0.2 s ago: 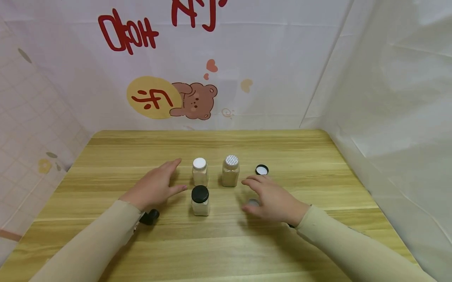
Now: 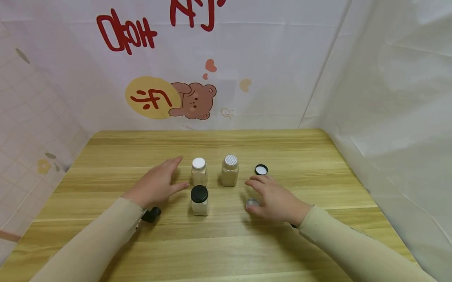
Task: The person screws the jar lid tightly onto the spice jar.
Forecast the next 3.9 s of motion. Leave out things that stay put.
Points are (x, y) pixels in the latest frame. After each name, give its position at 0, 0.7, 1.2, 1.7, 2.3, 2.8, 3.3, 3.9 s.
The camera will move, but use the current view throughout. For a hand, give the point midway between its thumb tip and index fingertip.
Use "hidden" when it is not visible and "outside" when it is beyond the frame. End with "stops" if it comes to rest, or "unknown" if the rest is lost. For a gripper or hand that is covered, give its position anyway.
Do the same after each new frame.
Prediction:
right hand: (247, 195) (256, 195) (263, 178) (264, 170) stops

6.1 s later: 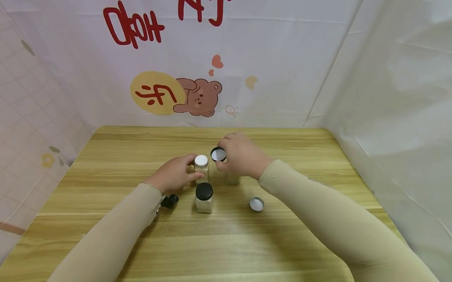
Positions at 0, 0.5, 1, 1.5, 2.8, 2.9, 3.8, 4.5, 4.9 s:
black jar lid: (218, 154) (216, 157) (216, 160) (215, 161) (211, 158) (209, 158) (203, 159) stops
right hand: (220, 157) (217, 162) (218, 164) (218, 165) (209, 161) (208, 160) (205, 165) stops

